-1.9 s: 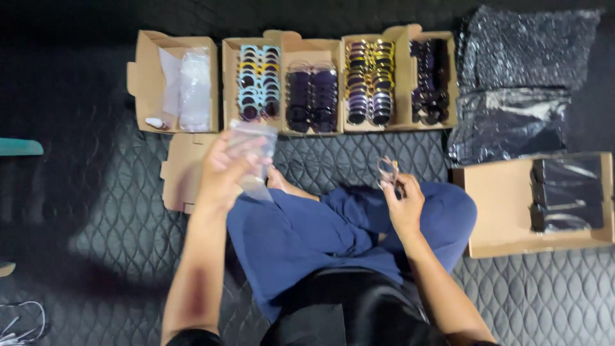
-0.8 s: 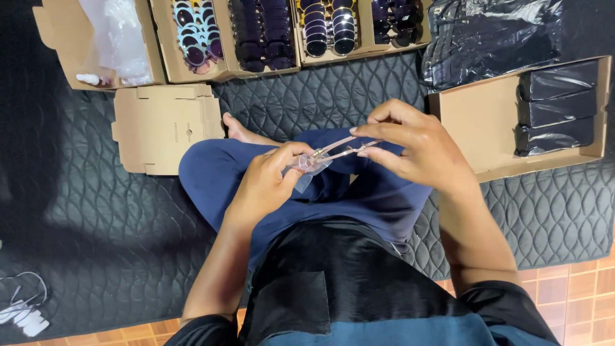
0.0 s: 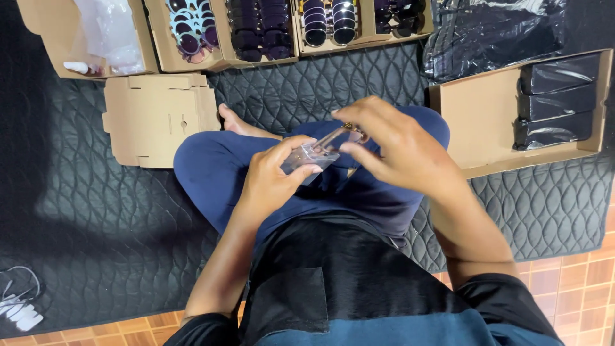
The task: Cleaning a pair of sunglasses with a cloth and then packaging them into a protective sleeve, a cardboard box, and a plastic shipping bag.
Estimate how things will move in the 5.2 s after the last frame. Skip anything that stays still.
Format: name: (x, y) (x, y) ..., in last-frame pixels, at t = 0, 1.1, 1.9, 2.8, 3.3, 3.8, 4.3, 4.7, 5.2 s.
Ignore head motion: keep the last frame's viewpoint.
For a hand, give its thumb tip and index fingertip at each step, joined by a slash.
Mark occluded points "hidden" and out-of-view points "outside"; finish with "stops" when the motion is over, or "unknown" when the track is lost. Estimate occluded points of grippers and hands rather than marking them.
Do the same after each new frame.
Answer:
clear-framed glasses: (329, 145) (309, 155) (314, 170) (317, 178) (323, 178) (322, 172) (327, 178) (327, 174) (330, 173)
clear plastic zip bag: (309, 159) (302, 146) (312, 164) (316, 172) (323, 174) (322, 168) (327, 172) (326, 170) (330, 168)
left hand: (316, 171)/(313, 143) (303, 132)/(284, 133) (307, 143)/(302, 137) (313, 148)/(313, 144) (316, 148)/(315, 145) (314, 147)/(313, 149) (318, 150)/(319, 149) (310, 153)/(313, 152) (306, 154)/(308, 153)
right hand: (344, 144)/(335, 116) (306, 165)/(319, 142) (319, 158)/(320, 139) (318, 145)/(318, 145) (321, 146)/(322, 145) (327, 146)/(329, 148) (326, 150)/(328, 149) (338, 151)/(343, 150) (349, 147)/(350, 149)

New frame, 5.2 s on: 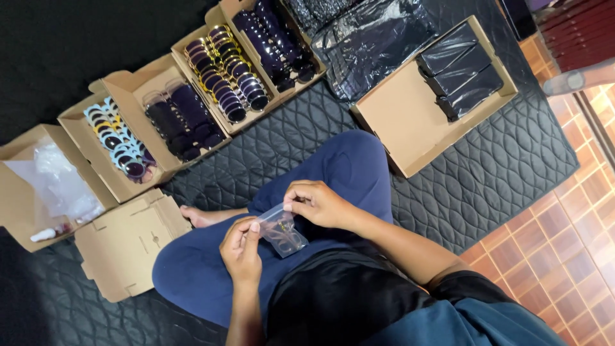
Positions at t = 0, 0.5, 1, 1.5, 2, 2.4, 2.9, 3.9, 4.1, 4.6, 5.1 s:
clear-framed glasses: (283, 235) (280, 216) (274, 208) (267, 204) (309, 208) (325, 222) (337, 226) (335, 231) (336, 232) (337, 234) hidden
clear plastic zip bag: (282, 231) (274, 214) (268, 205) (261, 203) (303, 207) (319, 221) (334, 225) (333, 230) (333, 232) (334, 233) hidden
black bubble wrap sheet: (317, 12) (317, 12) outside outside (322, 144) (338, 191) (339, 191) (342, 196) (342, 198) (337, 202) (331, 196)
left hand: (257, 226)/(259, 224) (240, 217)/(240, 213) (230, 211)/(232, 209) (225, 209)/(226, 196) (266, 210)/(264, 202) (284, 219)/(284, 215) (301, 223)/(299, 220) (306, 237)/(309, 224) (308, 240)/(310, 229) (308, 239)/(311, 234) (303, 218)/(297, 213)
right hand: (288, 206)/(290, 208) (317, 79)/(312, 76) outside outside (350, 208)/(347, 206) (368, 243)/(362, 226) (369, 230)/(378, 227) (363, 250)/(360, 241) (364, 249)/(362, 241) (370, 244)/(366, 238) (368, 218)/(362, 216)

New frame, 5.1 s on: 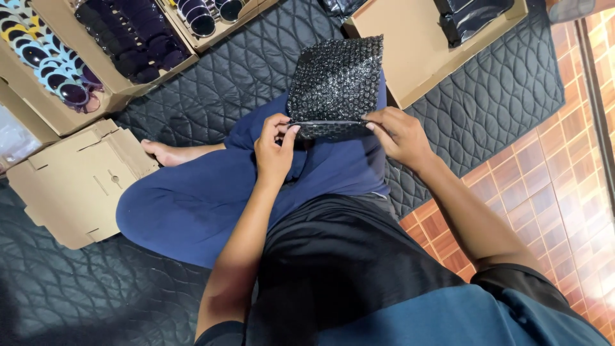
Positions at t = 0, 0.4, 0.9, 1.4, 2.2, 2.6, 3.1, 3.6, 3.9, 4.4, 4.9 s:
black bubble wrap sheet: (335, 89) (335, 91) (333, 94) (328, 94) (332, 96) (332, 96) (332, 97) (333, 101) (335, 110) (334, 113) (337, 121)
left hand: (298, 127)/(291, 121) (299, 127)/(302, 124) (306, 149)/(304, 129) (298, 145)/(304, 137) (303, 138)/(300, 139) (304, 136)/(303, 132) (305, 146)/(301, 129) (304, 138)/(303, 131) (303, 133)/(297, 134) (304, 129)/(299, 128) (320, 158)/(302, 127)
right hand: (371, 122)/(366, 120) (379, 118)/(364, 117) (369, 135)/(363, 117) (367, 138)/(365, 120) (370, 122)/(379, 124) (367, 120)/(369, 116) (364, 134)/(364, 116) (369, 130)/(369, 114) (368, 126)/(374, 120) (362, 128)/(366, 115) (370, 131)/(370, 120)

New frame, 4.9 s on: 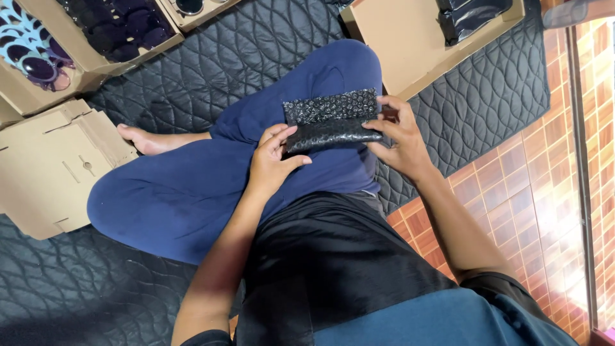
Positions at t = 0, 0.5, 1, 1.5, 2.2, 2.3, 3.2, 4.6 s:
black bubble wrap sheet: (332, 122) (330, 111) (328, 109) (227, 67) (201, 61) (200, 61) (201, 55) (201, 55)
small folding cardboard box: (60, 168) (60, 168) (60, 168) (60, 168) (60, 168) (60, 168) (60, 168) (314, 131)
left hand: (312, 159)/(295, 127) (297, 117)/(292, 115) (294, 115)/(282, 114) (186, 84)/(182, 77) (160, 75)/(158, 64) (159, 73)/(155, 64) (101, 224)/(92, 197) (282, 144)/(274, 127)
right hand: (364, 134)/(365, 123) (363, 115)/(370, 105) (359, 103)/(369, 97) (254, 49)/(253, 42) (220, 39)/(216, 34) (218, 39)/(216, 34) (238, 48)/(236, 45) (363, 124)/(380, 90)

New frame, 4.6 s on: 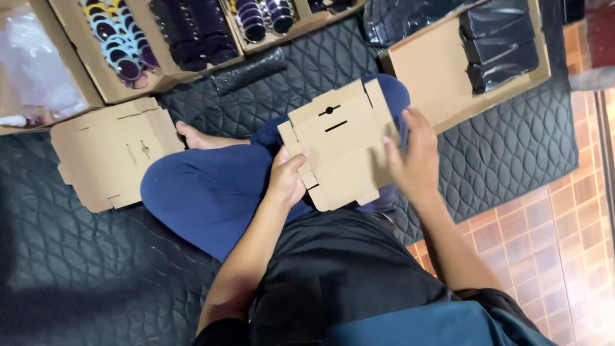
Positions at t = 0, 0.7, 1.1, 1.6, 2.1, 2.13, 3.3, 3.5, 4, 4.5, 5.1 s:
black bubble wrap sheet: (250, 72) (250, 72) (250, 72) (250, 72) (250, 72) (250, 72) (250, 72) (250, 72) (250, 72) (251, 84) (264, 101)
small folding cardboard box: (338, 146) (330, 140) (324, 143) (323, 147) (318, 158) (319, 160) (315, 175) (308, 179) (169, 140) (106, 141) (222, 115)
left hand: (308, 153)/(303, 137) (291, 149)/(295, 137) (289, 150)/(287, 137) (274, 144)/(265, 121) (267, 145)/(264, 137) (267, 144)/(264, 135) (289, 154)/(289, 143) (289, 163)/(286, 144) (139, 174)/(126, 157) (95, 194)/(110, 180) (214, 155)/(200, 136)
right hand: (385, 141)/(404, 113) (384, 113)/(411, 77) (339, 146)/(351, 109) (357, 111)/(352, 103) (345, 122)/(349, 106) (344, 122)/(347, 102) (316, 143)/(313, 132) (297, 138)/(307, 140) (275, 72)/(283, 75) (263, 63)/(280, 72) (308, 78)/(323, 58)

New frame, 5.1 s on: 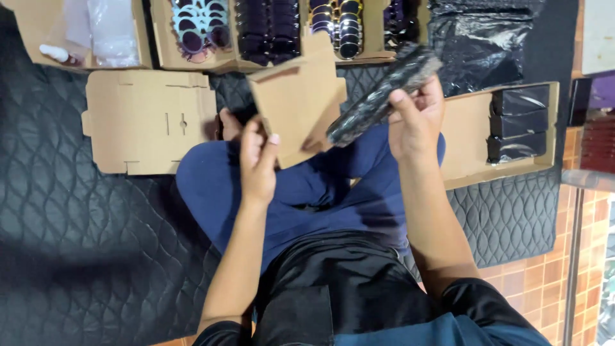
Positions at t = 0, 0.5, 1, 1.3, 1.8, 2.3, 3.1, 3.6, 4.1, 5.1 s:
black bubble wrap sheet: (382, 96) (334, 161) (340, 148) (328, 152) (314, 148) (325, 155) (361, 150) (376, 151) (375, 148) (371, 145)
small folding cardboard box: (298, 101) (344, 115) (337, 125) (336, 121) (330, 117) (325, 119) (332, 121) (336, 123) (335, 124) (336, 144)
left hand: (275, 138)/(265, 115) (307, 154)/(302, 134) (304, 152)/(300, 133) (306, 152)/(299, 133) (290, 144)/(290, 131) (286, 139)/(285, 134) (296, 147)/(287, 123) (294, 140)/(291, 133) (299, 142)/(283, 128) (271, 134)/(295, 122)
right hand: (394, 90)/(412, 76) (315, 140)/(326, 115) (320, 126)/(337, 99) (308, 137)/(325, 112) (304, 148)/(318, 131) (320, 162)/(324, 139) (370, 148)/(364, 138) (381, 153)/(375, 136) (377, 154)/(392, 117) (406, 125)/(374, 122)

